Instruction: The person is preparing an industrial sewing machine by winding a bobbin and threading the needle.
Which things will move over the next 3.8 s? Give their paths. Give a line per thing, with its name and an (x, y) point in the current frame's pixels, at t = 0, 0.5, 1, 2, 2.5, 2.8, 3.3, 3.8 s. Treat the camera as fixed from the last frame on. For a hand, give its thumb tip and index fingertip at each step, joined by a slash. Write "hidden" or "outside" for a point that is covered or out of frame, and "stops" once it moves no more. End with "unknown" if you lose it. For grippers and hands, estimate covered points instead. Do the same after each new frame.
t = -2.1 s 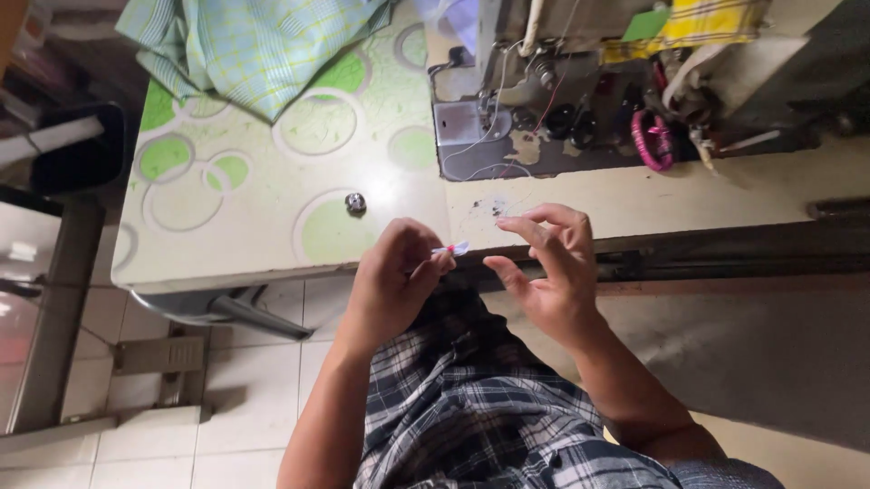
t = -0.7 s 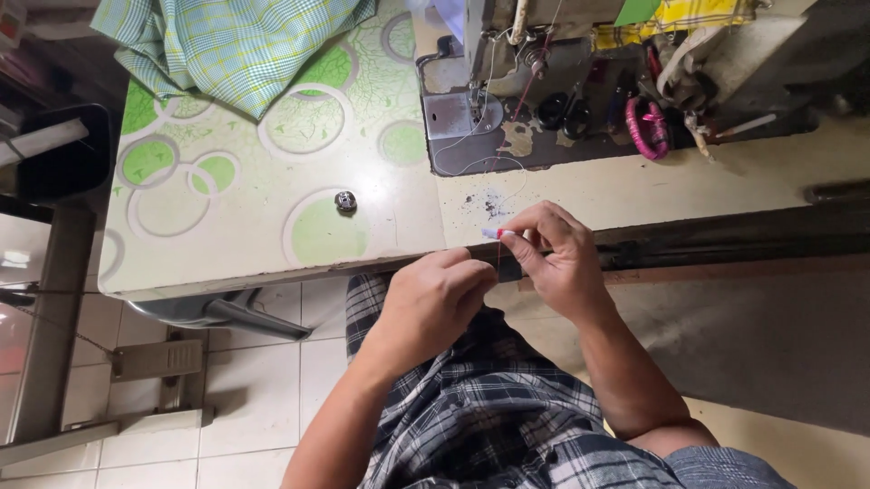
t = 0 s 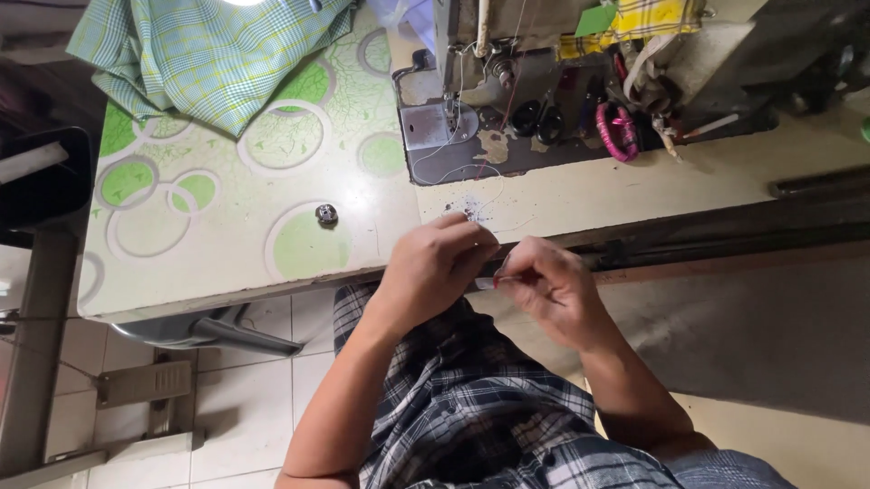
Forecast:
bobbin with red thread on a white-wrapped stick: (493, 281) (498, 271) (510, 244) (513, 231) (513, 245) (523, 244) (522, 244) (537, 233)
red thread strand: (499, 264) (504, 253) (504, 249) (507, 256) (507, 246) (505, 246) (517, 263) (481, 257)
left hand: (488, 249)/(489, 251) (490, 248)/(490, 253) (494, 256)/(489, 258) (490, 282)/(484, 288) (499, 256)/(493, 266) (493, 262)/(495, 262) (499, 292)/(497, 294) (511, 308)/(508, 311)
right hand: (499, 282)/(501, 283) (506, 274)/(508, 279) (515, 246)/(514, 249) (516, 234)/(518, 235) (516, 252)/(517, 252) (532, 242)/(531, 241) (531, 244)/(531, 241) (546, 234)/(545, 232)

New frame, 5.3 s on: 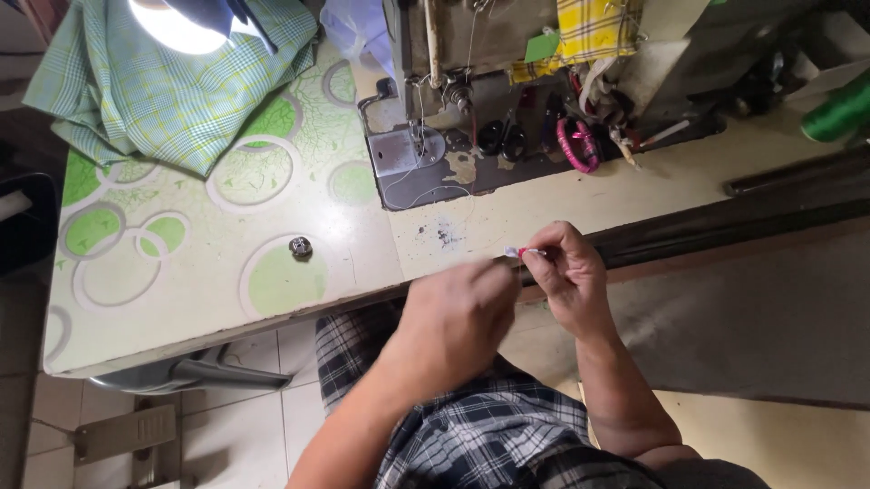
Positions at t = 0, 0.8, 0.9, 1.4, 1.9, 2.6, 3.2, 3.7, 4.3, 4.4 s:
bobbin with red thread on a white-wrapped stick: (521, 253) (537, 260) (541, 269) (534, 266) (530, 264) (524, 244) (521, 257) (499, 280) (514, 250) (500, 276)
red thread strand: (514, 262) (473, 206) (477, 191) (477, 238) (485, 276) (469, 275) (460, 276) (498, 260) (459, 269) (495, 260)
left hand: (510, 296)/(500, 299) (506, 296)/(498, 295) (506, 245)/(509, 252) (512, 323)/(514, 329) (537, 346)/(529, 352) (517, 322)/(515, 332) (501, 311)/(505, 304) (485, 261)/(486, 262) (500, 302)/(499, 303) (481, 265)/(487, 265)
right hand: (528, 252)/(528, 251) (545, 260)/(544, 258) (549, 267)/(547, 267) (542, 266)/(539, 264) (536, 265)/(534, 261) (533, 245)/(535, 247) (528, 256)/(526, 256) (498, 276)/(500, 277) (519, 248)/(520, 247) (506, 275)/(508, 273)

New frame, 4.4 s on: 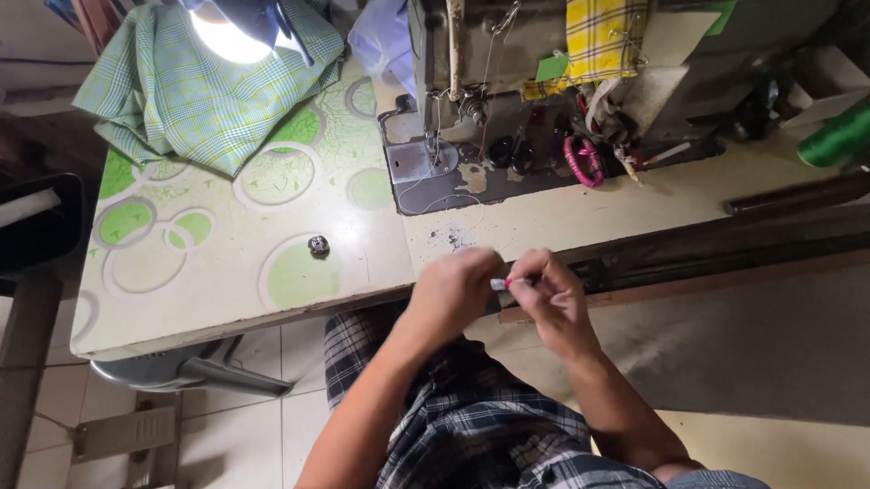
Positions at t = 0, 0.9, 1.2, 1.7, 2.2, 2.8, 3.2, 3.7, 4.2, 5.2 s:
bobbin with red thread on a white-wrapped stick: (506, 284) (500, 287) (512, 263) (514, 273) (502, 293) (506, 266) (507, 277) (504, 262) (506, 253) (510, 269)
left hand: (488, 274)/(493, 274) (490, 260)/(492, 266) (493, 297)/(495, 298) (489, 281)/(493, 282) (490, 261)/(491, 264) (493, 292)/(491, 292) (490, 276)/(493, 276) (487, 288)/(491, 293) (491, 308)/(490, 312) (498, 307)/(494, 307)
right hand: (512, 283)/(514, 282) (500, 282)/(499, 281) (518, 261)/(519, 261) (519, 271)/(517, 271) (503, 290)/(505, 289) (505, 269)/(502, 268) (501, 280)/(505, 284) (511, 262)/(510, 264) (510, 256)/(511, 259) (511, 268)/(512, 269)

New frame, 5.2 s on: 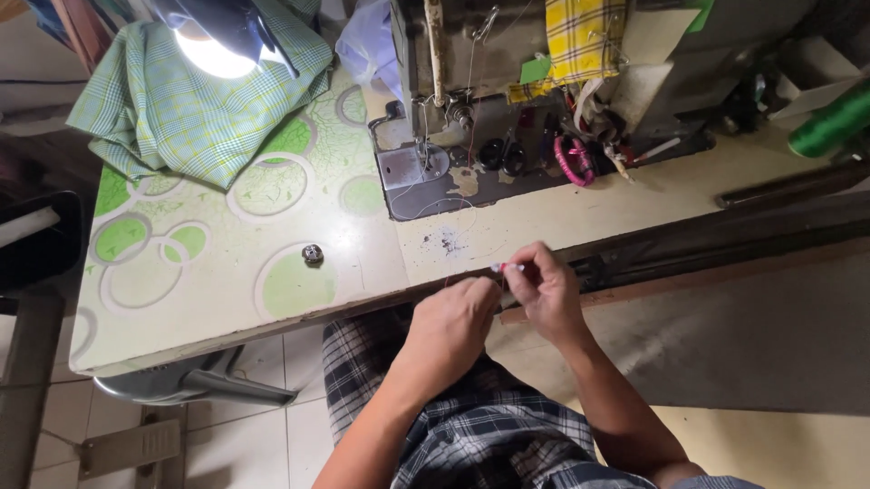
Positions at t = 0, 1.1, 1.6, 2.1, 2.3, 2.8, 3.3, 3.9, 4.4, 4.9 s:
bobbin with red thread on a white-wrapped stick: (503, 268) (514, 292) (513, 301) (504, 313) (511, 305) (506, 293) (513, 280) (499, 319) (494, 322) (491, 317)
red thread strand: (500, 278) (463, 292) (465, 291) (459, 283) (455, 279) (462, 288) (468, 293) (447, 288) (443, 279) (488, 295)
left hand: (492, 306)/(488, 306) (502, 338)/(501, 337) (506, 335)/(504, 335) (496, 323)/(495, 315) (496, 310)/(492, 309) (506, 334)/(503, 338) (501, 337)/(499, 347) (489, 320)/(490, 316) (483, 304)/(482, 303) (475, 294)/(477, 292)
right hand: (504, 267)/(505, 267) (521, 291)/(520, 291) (518, 298)/(520, 299) (510, 313)/(509, 313) (511, 308)/(511, 309) (511, 294)/(511, 295) (516, 280)/(521, 284) (502, 313)/(502, 316) (492, 329)/(496, 327) (494, 317)/(494, 314)

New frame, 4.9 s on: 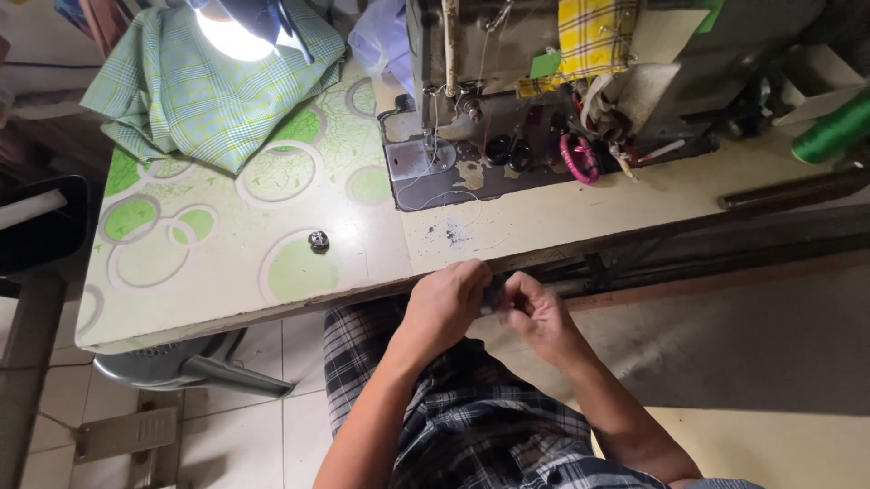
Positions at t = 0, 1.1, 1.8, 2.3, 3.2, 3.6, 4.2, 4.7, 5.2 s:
bobbin with red thread on a white-wrapped stick: (495, 310) (497, 286) (502, 312) (502, 296) (501, 290) (495, 288) (489, 270) stops
red thread strand: (492, 288) (458, 279) (449, 272) (443, 275) (445, 274) (446, 260) (450, 279) stops
left hand: (480, 286)/(482, 284) (497, 319)/(496, 320) (486, 298)/(484, 298) (488, 303)/(481, 306) (482, 300)/(480, 304) (478, 287)/(477, 291) (488, 313)/(486, 316) (486, 315)/(484, 321) (487, 323)/(489, 323)
right hand: (497, 310)/(497, 307) (502, 282)/(501, 283) (495, 314)/(499, 313) (498, 300)/(499, 303) (495, 291)/(496, 291) (493, 289)/(493, 289) (493, 265)/(494, 266) stops

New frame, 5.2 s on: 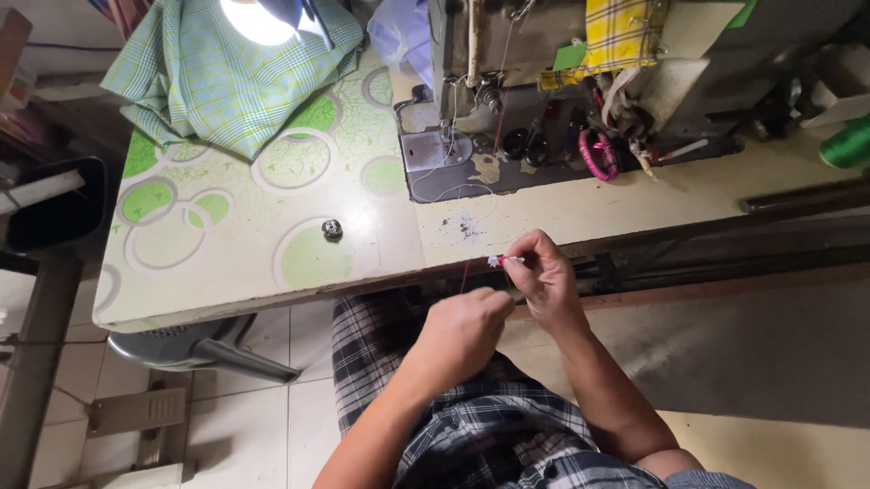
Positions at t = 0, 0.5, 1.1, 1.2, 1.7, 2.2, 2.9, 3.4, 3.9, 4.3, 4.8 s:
bobbin with red thread on a white-wrapped stick: (500, 259) (504, 265) (503, 285) (508, 279) (513, 270) (510, 271) (514, 262) (518, 264) (521, 281) (531, 276) (520, 272)
red thread strand: (465, 274) (459, 271) (500, 266) (508, 260) (507, 264) (510, 255) (474, 282) (487, 236) (516, 238) (514, 272) (509, 264)
left hand: (497, 316)/(500, 317) (495, 303)/(493, 308) (491, 272)/(494, 268) (496, 262)/(499, 265) (495, 281)/(492, 284) (504, 253)/(501, 256) (492, 336)/(496, 346) (517, 300)/(521, 301) (500, 208)/(503, 205) (500, 287)/(499, 285) (495, 274)/(500, 277)
right hand: (507, 259)/(509, 259) (509, 261)/(511, 262) (508, 286)/(510, 285) (508, 282)/(508, 278) (507, 275)/(511, 275) (514, 275)/(516, 274) (521, 262)/(525, 267) (524, 262)/(523, 261) (524, 280)/(523, 277) (536, 271)/(532, 275) (527, 273)/(523, 275)

